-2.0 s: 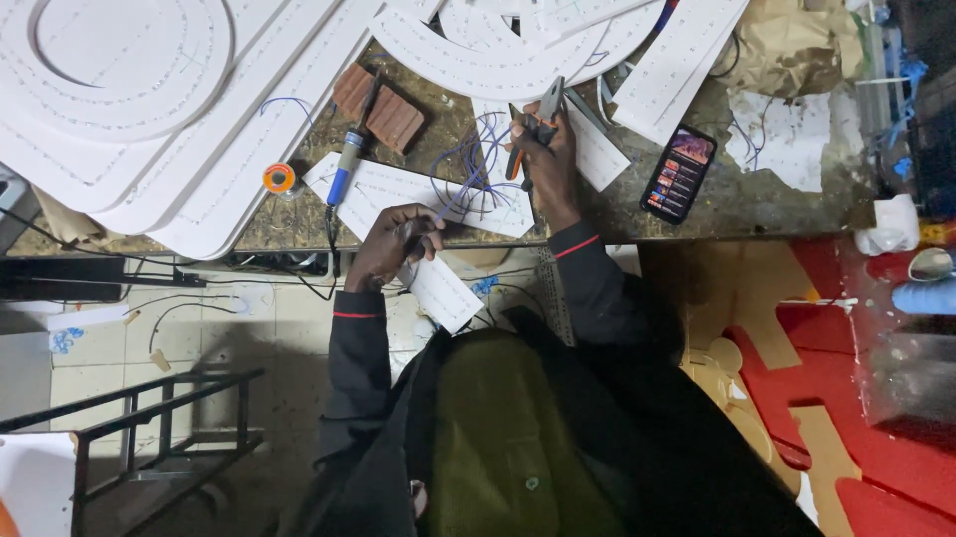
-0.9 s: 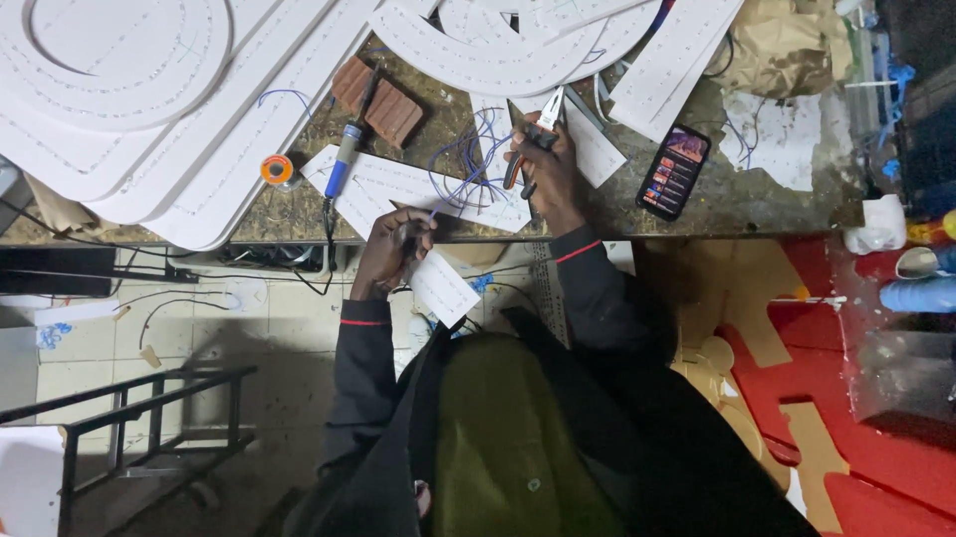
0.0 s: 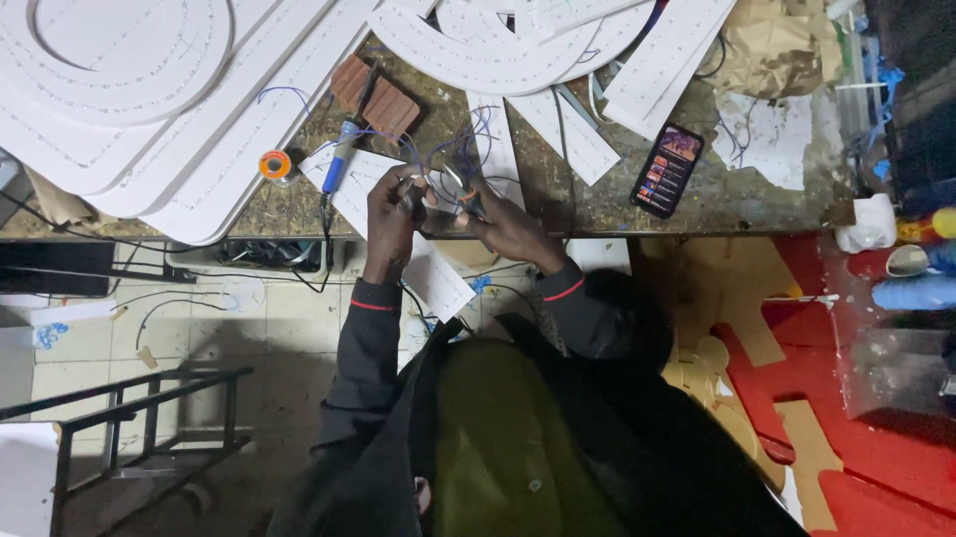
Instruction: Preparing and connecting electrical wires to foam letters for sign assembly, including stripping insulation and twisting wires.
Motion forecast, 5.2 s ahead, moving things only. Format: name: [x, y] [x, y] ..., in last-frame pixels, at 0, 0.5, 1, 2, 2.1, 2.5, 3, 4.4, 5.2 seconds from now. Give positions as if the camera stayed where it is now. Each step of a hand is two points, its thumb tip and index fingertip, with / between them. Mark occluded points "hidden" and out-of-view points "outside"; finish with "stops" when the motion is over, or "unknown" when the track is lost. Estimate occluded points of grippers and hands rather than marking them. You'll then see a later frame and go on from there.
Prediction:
orange and black pliers: [462, 191] [460, 197] [460, 198] [471, 186] [470, 183] [483, 159] [491, 181] [447, 204] [483, 220]
black cable with blue and white inner wires: [420, 191] [434, 192] [434, 197] [443, 188] [444, 188] [448, 173] [446, 183] [417, 216] [442, 250]
left hand: [424, 177]/[427, 171] [448, 181]/[432, 143] [455, 198]/[433, 145] [459, 179]/[461, 182] [458, 178]/[461, 181] [452, 170]/[454, 180] [452, 172]/[458, 181] [396, 172]/[404, 164] [441, 253]/[447, 263]
right hand: [458, 218]/[460, 187] [455, 220]/[454, 183] [453, 221]/[452, 183] [462, 203]/[461, 172] [466, 196]/[463, 174] [494, 175]/[485, 151] [520, 185]/[498, 170] [425, 229]/[428, 205] [461, 237]/[462, 221]

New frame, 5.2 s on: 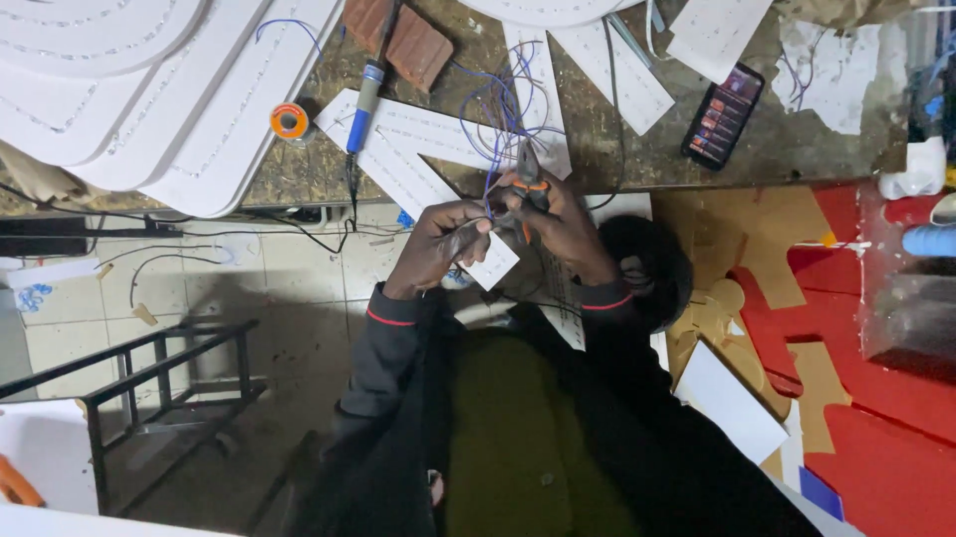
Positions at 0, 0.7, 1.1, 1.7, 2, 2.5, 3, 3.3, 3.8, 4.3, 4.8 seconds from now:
orange and black pliers: [530, 182] [646, 252] [670, 252] [576, 241] [557, 235] [576, 206] [580, 158] [614, 238] [723, 320] [763, 238] [650, 255]
black cable with blue and white inner wires: [487, 218] [608, 253] [646, 239] [542, 228] [515, 224] [548, 173] [543, 93] [553, 166] [625, 258] [659, 259] [596, 230]
left hand: [489, 223]/[496, 232] [614, 247]/[611, 254] [647, 239]/[644, 247] [547, 224]/[546, 233] [522, 213]/[521, 220] [527, 121]/[537, 133] [513, 34]/[516, 35] outside [538, 63]/[532, 53] [630, 269]/[650, 259] [628, 240]/[638, 240]
right hand: [507, 202]/[505, 182] [640, 267]/[631, 235] [664, 266]/[665, 232] [568, 252]/[570, 225] [544, 247]/[544, 220] [559, 222]/[559, 214] [577, 184]/[582, 146] [621, 258]/[616, 242] [705, 323]/[697, 307] [737, 234]/[740, 217] [639, 262]/[644, 240]

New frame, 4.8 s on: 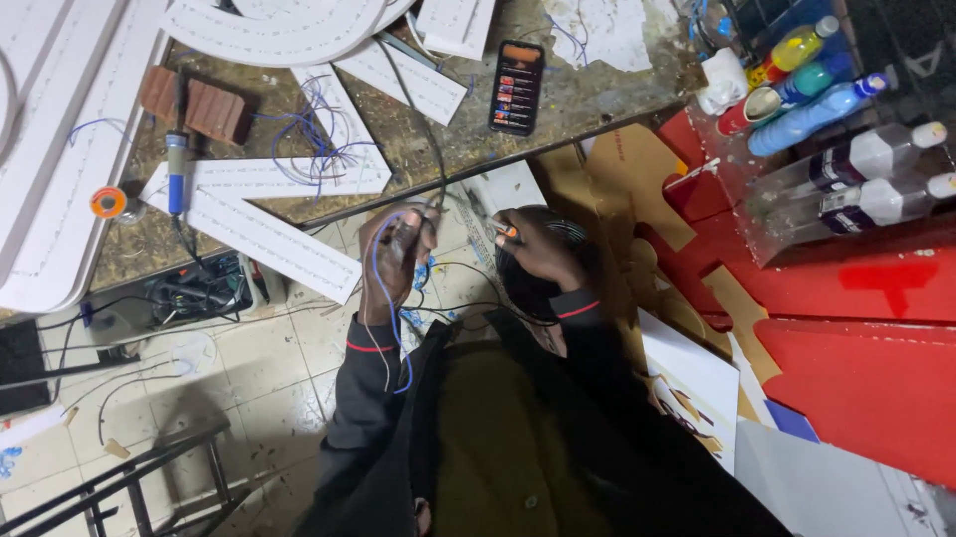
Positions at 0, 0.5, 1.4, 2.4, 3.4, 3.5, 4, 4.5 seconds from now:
orange and black pliers: [505, 231] [500, 197] [461, 162] [508, 184] [562, 187] [553, 197] [478, 230] [487, 199]
black cable with blue and white inner wires: [418, 218] [451, 218] [385, 151] [444, 186] [466, 216] [475, 215] [440, 214] [445, 190]
left hand: [413, 211]/[433, 210] [453, 210]/[463, 218] [335, 80]/[374, 85] [391, 147]/[420, 141] [464, 213]/[465, 212] [468, 213]/[470, 212] [430, 210]/[432, 205] [435, 188]/[436, 180]
right hand: [495, 241]/[496, 219] [477, 203]/[471, 186] [454, 144]/[438, 146] [480, 156]/[466, 157] [546, 187]/[550, 175] [532, 193]/[536, 179] [454, 233]/[451, 212] [467, 206]/[460, 193]

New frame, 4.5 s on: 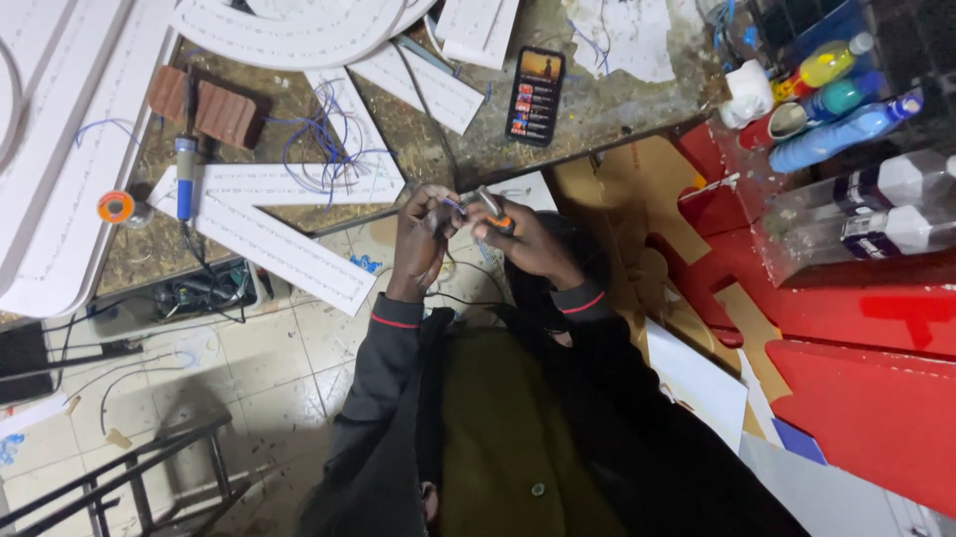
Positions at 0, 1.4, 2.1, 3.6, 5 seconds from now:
orange and black pliers: [497, 216] [564, 76] [572, 76] [543, 209] [481, 217]
black cable with blue and white inner wires: [456, 206] [471, 153] [458, 160] [436, 239] [423, 212]
left hand: [446, 203]/[446, 195] [459, 151]/[462, 155] [449, 161]/[448, 165] [408, 224]/[420, 241] [381, 178]/[407, 180]
right hand: [478, 223]/[471, 209] [565, 96]/[559, 78] [560, 92]/[556, 84] [515, 219]/[513, 210] [486, 194]/[464, 227]

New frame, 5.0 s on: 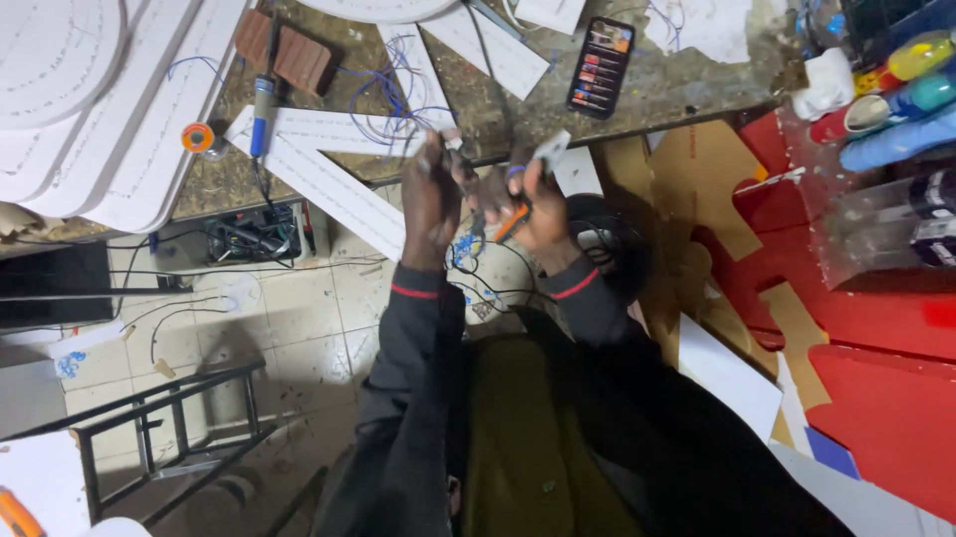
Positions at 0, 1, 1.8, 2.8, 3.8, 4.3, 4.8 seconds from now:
orange and black pliers: [527, 182] [528, 299] [637, 183] [549, 247] [527, 251] [527, 250] [520, 245]
black cable with blue and white inner wires: [471, 172] [423, 205] [508, 237] [496, 224] [486, 246] [485, 238] [494, 240]
left hand: [435, 133]/[459, 137] [287, 40]/[276, 32] [493, 249]/[519, 237] [489, 221]/[497, 212] [475, 235]/[485, 241] [476, 225]/[488, 233] [508, 226]/[506, 246]
right hand: [535, 159]/[510, 190] [486, 278]/[499, 286] [611, 157]/[610, 163] [517, 248]/[509, 239] [527, 224]/[528, 219] [511, 254]/[507, 231] [512, 265]/[508, 222]

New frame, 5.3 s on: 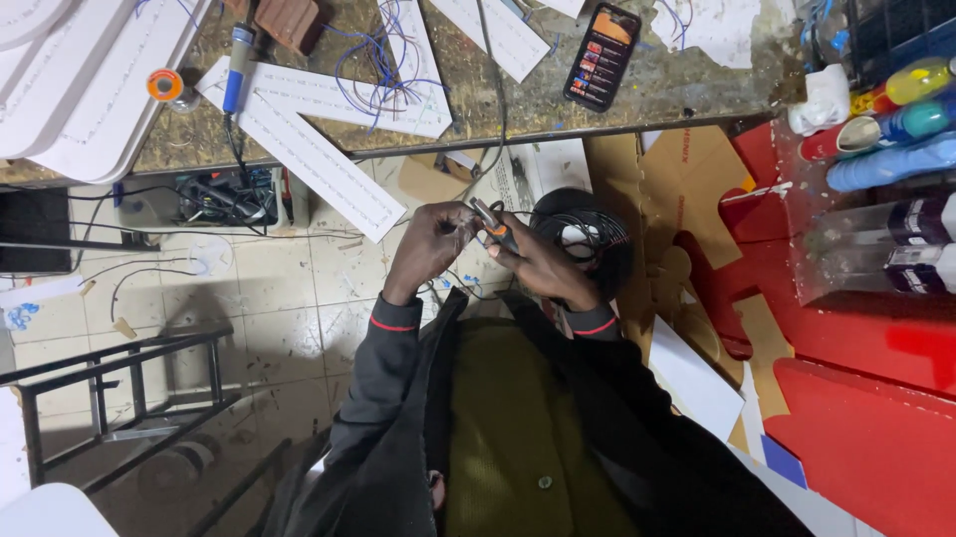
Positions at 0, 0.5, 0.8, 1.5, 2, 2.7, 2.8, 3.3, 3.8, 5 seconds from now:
orange and black pliers: [496, 230] [496, 229] [490, 230] [526, 243] [525, 154] [508, 93] [508, 94] [521, 108] stops
black cable with blue and white inner wires: [471, 222] [471, 225] [473, 230] [406, 200] [408, 204] [434, 219] [438, 216] [461, 209] [499, 223] [477, 241]
left hand: [481, 220]/[481, 234] [471, 225]/[480, 230] [472, 234]/[476, 239] [393, 184]/[410, 188] [406, 191]/[404, 183] [439, 207]/[439, 201] [444, 205]/[445, 198] [456, 167]/[455, 153] [469, 241]/[472, 236] [473, 258]/[471, 256]
right hand: [489, 247]/[484, 213] [479, 238]/[485, 221] [483, 232]/[483, 226] [509, 237]/[513, 238] [511, 170]/[525, 146] [509, 99]/[503, 84] [520, 97]/[511, 81] [461, 232]/[452, 217] [531, 213]/[519, 207] [484, 251]/[478, 241]

